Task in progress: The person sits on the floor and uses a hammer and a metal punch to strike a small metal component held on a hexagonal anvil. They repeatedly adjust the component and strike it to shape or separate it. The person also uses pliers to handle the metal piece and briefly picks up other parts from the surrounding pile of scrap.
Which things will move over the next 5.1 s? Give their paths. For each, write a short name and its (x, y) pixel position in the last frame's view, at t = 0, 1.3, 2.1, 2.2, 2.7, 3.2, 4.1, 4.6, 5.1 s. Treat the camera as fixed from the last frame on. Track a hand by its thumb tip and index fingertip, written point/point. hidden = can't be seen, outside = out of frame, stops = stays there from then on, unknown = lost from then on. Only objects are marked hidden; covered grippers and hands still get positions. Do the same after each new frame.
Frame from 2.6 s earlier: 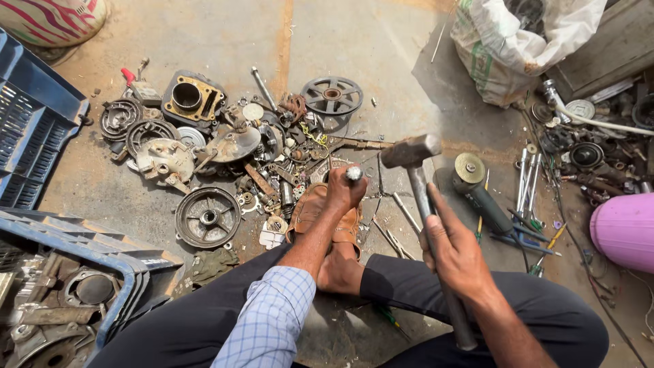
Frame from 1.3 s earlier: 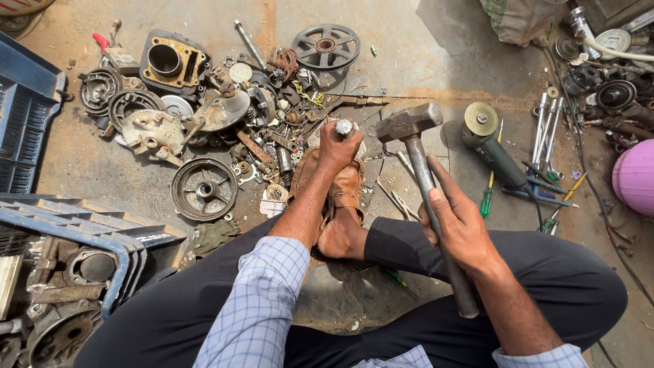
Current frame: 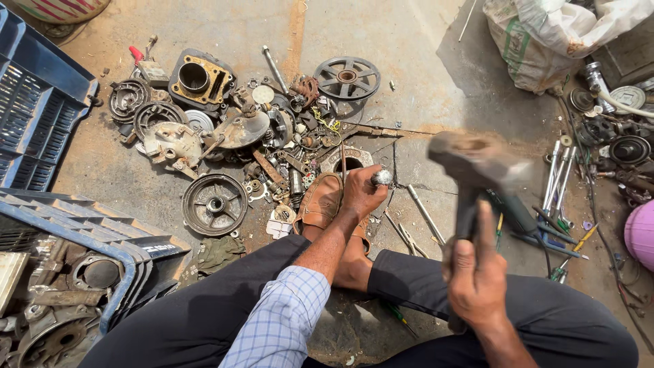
steel sledge hammer: (468, 210) (422, 249) (449, 275) (450, 277) (448, 277) (448, 276) (447, 274) (444, 274) (449, 273)
metal punch with mushroomed head: (380, 179) (380, 184) (354, 167) (355, 169) (358, 165) (358, 170) (346, 163) (349, 168) (377, 188)
left hand: (384, 184)/(386, 174) (383, 179)/(380, 175) (368, 174)/(363, 181) (369, 176)/(362, 180) (372, 175)/(365, 179) (374, 179)/(368, 178) (362, 174)/(355, 178) (366, 175)/(360, 182) (389, 192)/(382, 190)
right hand: (455, 239)/(474, 198) (426, 253)/(413, 259) (454, 274)/(431, 280) (453, 275)/(431, 282) (452, 275)/(429, 282) (452, 276)/(429, 283) (447, 272)/(427, 280) stops

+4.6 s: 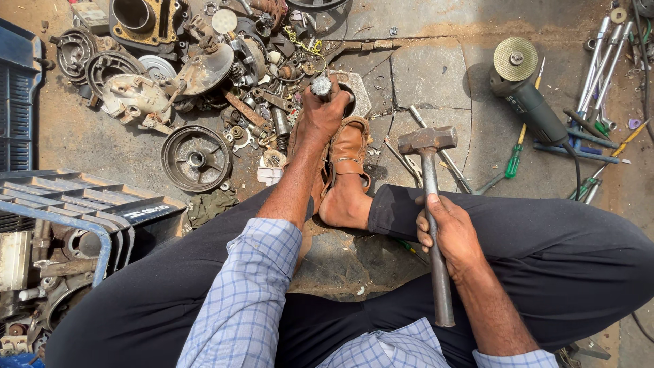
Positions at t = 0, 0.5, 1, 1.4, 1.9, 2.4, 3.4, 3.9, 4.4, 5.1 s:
steel sledge hammer: (432, 197) (433, 196) (394, 155) (540, 110) (447, 143) (437, 114) (429, 122) stops
metal punch with mushroomed head: (322, 90) (355, 109) (350, 107) (350, 106) (303, 80) (298, 104) (310, 53) (309, 78) (307, 93) (317, 98)
rusty flat metal blade: (323, 75) (323, 75) (323, 75) (323, 75) (323, 75) (323, 75) (330, 76) (346, 61) (361, 93) (367, 111)
short metal handle piece: hidden hidden hidden hidden hidden (341, 101) (351, 125) (407, 151) (416, 182) (423, 192)
left hand: (343, 95)/(337, 105) (370, 111)/(363, 110) (365, 105)/(359, 107) (362, 107)/(353, 110) (330, 80)/(321, 89) (328, 88)/(319, 84) (328, 62)/(311, 68) (361, 84)/(361, 76) (364, 95)/(354, 98) (376, 101)/(373, 105)
right hand: (433, 194)/(415, 204) (432, 196)/(416, 201) (392, 160)/(404, 169) (494, 176)/(470, 159) (432, 145)/(438, 157) (432, 123)/(444, 118) (347, 134)/(361, 102) (417, 175)/(424, 150) (431, 197)/(415, 203) (443, 185)/(398, 186)

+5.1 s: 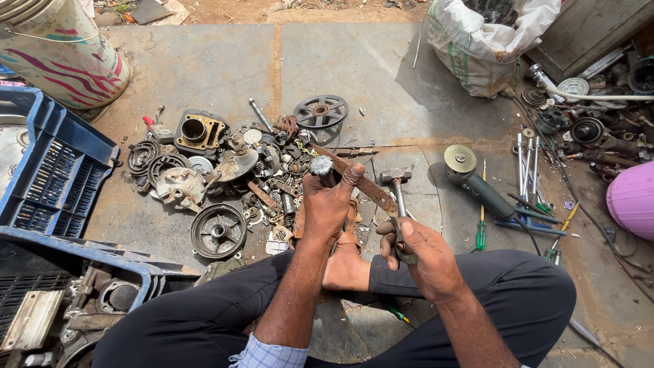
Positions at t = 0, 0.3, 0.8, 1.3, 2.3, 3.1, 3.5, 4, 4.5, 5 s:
metal punch with mushroomed head: (323, 171) (327, 174) (323, 173) (321, 182) (308, 169) (319, 176) (326, 180) (334, 186) (333, 194) (313, 189)
rusty flat metal blade: (355, 178) (361, 181) (368, 185) (354, 169) (344, 171) (353, 170) (359, 172) (365, 175) (366, 176) (341, 171)
short metal handle piece: (402, 240) (400, 236) (404, 239) (386, 220) (375, 220) (392, 196) (394, 195) (394, 196) (394, 200) (385, 213)
left hand: (359, 171)/(358, 176) (357, 168)/(362, 179) (353, 168)/(361, 177) (338, 160)/(352, 158) (336, 162)/(336, 169) (348, 168)/(347, 172) (355, 171)/(352, 174) (362, 176)/(359, 179) (364, 179)/(364, 179) (330, 165)/(333, 173)
right hand: (409, 225)/(381, 231) (410, 226)/(385, 231) (408, 233)/(387, 235) (384, 224)/(384, 213) (378, 219)/(364, 217) (382, 188)/(386, 188) (388, 183)/(390, 188) (394, 184)/(393, 191) (394, 185)/(390, 189) (389, 203)/(372, 206)

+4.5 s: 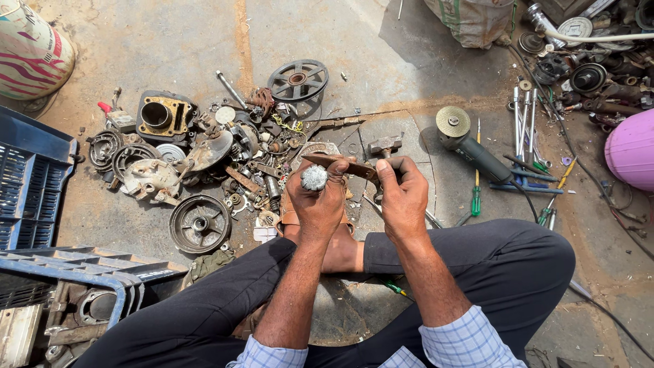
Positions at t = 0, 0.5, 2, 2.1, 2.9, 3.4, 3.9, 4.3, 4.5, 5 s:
steel sledge hammer: (386, 151) (386, 151) (386, 151) (386, 151) (386, 151) (386, 151) (386, 151) (379, 161) stops
metal punch with mushroomed head: (314, 182) (292, 176) (261, 184) (261, 184) (248, 184) (244, 175) (267, 151) (297, 156) (302, 156) (301, 162)
rusty flat metal blade: (347, 166) (316, 159) (298, 160) (297, 160) (281, 152) (287, 144) (293, 154) hidden hidden hidden
short metal handle piece: (382, 184) (373, 200) hidden hidden hidden hidden (315, 164) (324, 161) stops
left hand: (346, 163)/(348, 161) (308, 148)/(313, 156) (243, 141)/(253, 135) (243, 142)/(251, 136) (235, 145)/(247, 137) (233, 139)/(245, 131) (284, 135)/(291, 149) (315, 144)/(318, 155) (319, 146)/(321, 159) (317, 150)/(318, 165)
right hand: (381, 164)/(378, 168) (377, 185)/(359, 189) (318, 214)/(327, 198) (317, 215)/(326, 190) (315, 169)/(323, 165) (310, 172)/(324, 166) (327, 163)/(336, 164) (375, 189)/(377, 194) stops

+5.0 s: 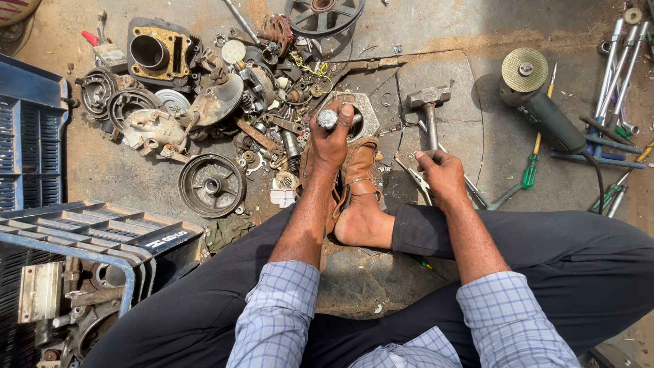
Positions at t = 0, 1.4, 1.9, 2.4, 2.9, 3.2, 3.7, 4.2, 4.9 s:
metal punch with mushroomed head: (328, 122) (328, 123) (329, 128) (347, 125) (336, 120) (325, 126) (317, 123) (309, 130) (321, 128)
left hand: (348, 108)/(347, 125) (350, 108)/(348, 125) (350, 113)/(348, 130) (368, 113)/(356, 131) (359, 112)/(358, 126) (348, 114)/(348, 129) (343, 110)/(343, 127) (331, 115)/(332, 133) (341, 112)/(341, 131)
right hand: (417, 155)/(417, 159) (415, 157)/(419, 159) (414, 157)/(417, 159) (428, 152)/(435, 150) (425, 167)/(448, 161) (426, 170)/(444, 160) (425, 146)/(437, 137) (341, 131)/(355, 125) (345, 124)/(356, 122)

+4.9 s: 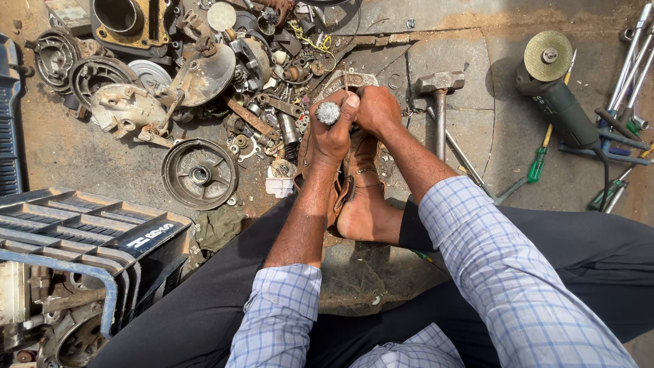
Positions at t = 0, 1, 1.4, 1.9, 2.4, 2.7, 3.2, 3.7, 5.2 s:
steel sledge hammer: (440, 123) (442, 125) (457, 118) (461, 178) (475, 219) (440, 225) (390, 189) (472, 225) (442, 209)
metal punch with mushroomed head: (328, 116) (333, 119) (336, 125) (328, 117) (343, 122) (347, 124) (356, 127) (333, 103) (330, 101)
left hand: (353, 98)/(350, 118) (359, 103)/(348, 123) (369, 108)/(351, 129) (365, 107)/(344, 125) (375, 108)/(360, 123) (371, 112)/(357, 125) (377, 120)/(377, 119) (358, 91)/(358, 106) (364, 95)/(345, 108)
right hand: (349, 107)/(360, 105) (427, 140)/(447, 136) (441, 118)/(450, 118) (444, 192)/(446, 178) (452, 237)/(463, 213) (435, 212)/(436, 222) (408, 167)/(437, 171) (483, 191)/(481, 219) (446, 185)/(446, 210)

